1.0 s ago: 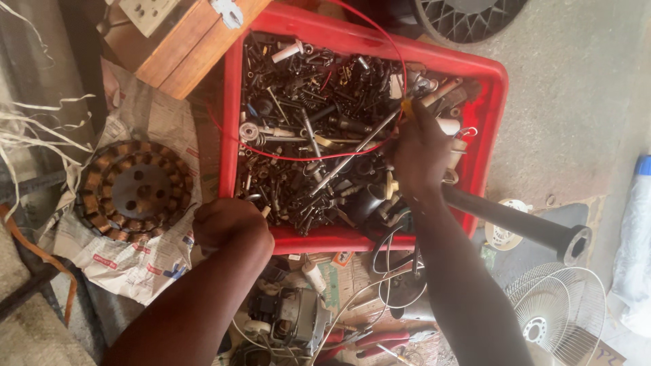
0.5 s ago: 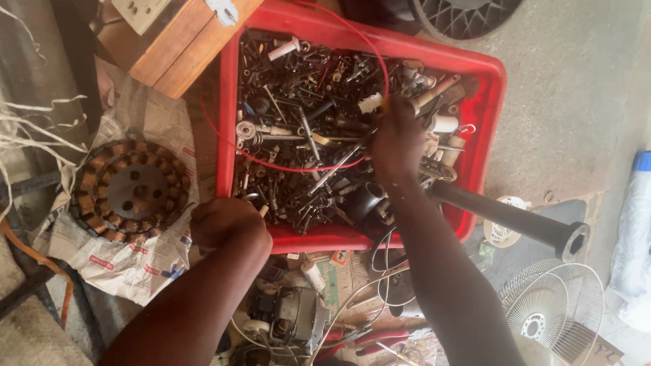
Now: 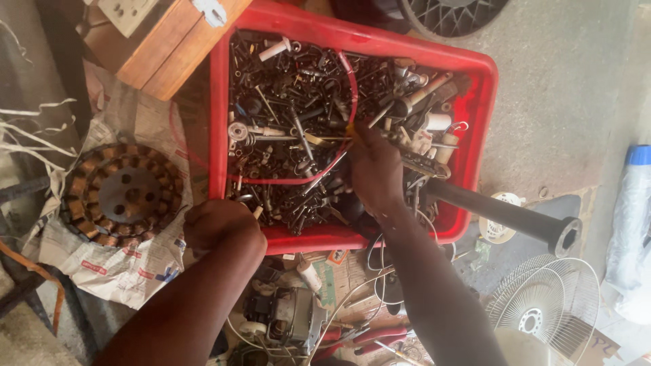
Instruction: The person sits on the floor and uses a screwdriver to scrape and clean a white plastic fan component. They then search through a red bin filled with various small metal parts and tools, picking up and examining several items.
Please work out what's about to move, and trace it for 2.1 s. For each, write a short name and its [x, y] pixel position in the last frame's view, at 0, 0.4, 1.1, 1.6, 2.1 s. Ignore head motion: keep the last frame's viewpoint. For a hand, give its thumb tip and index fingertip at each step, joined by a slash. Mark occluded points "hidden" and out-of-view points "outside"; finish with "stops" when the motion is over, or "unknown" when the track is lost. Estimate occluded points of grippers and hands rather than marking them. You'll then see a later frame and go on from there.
red wire with yellow-handled probe: [352, 128] [354, 100] [356, 100] [377, 98] [400, 121]
small white ridged plastic piece: [332, 116] [305, 129] stops
right hand: [356, 142]/[353, 122] [346, 105]/[346, 88] [359, 115]/[358, 96] [374, 113]/[376, 90] [404, 133]/[402, 112]

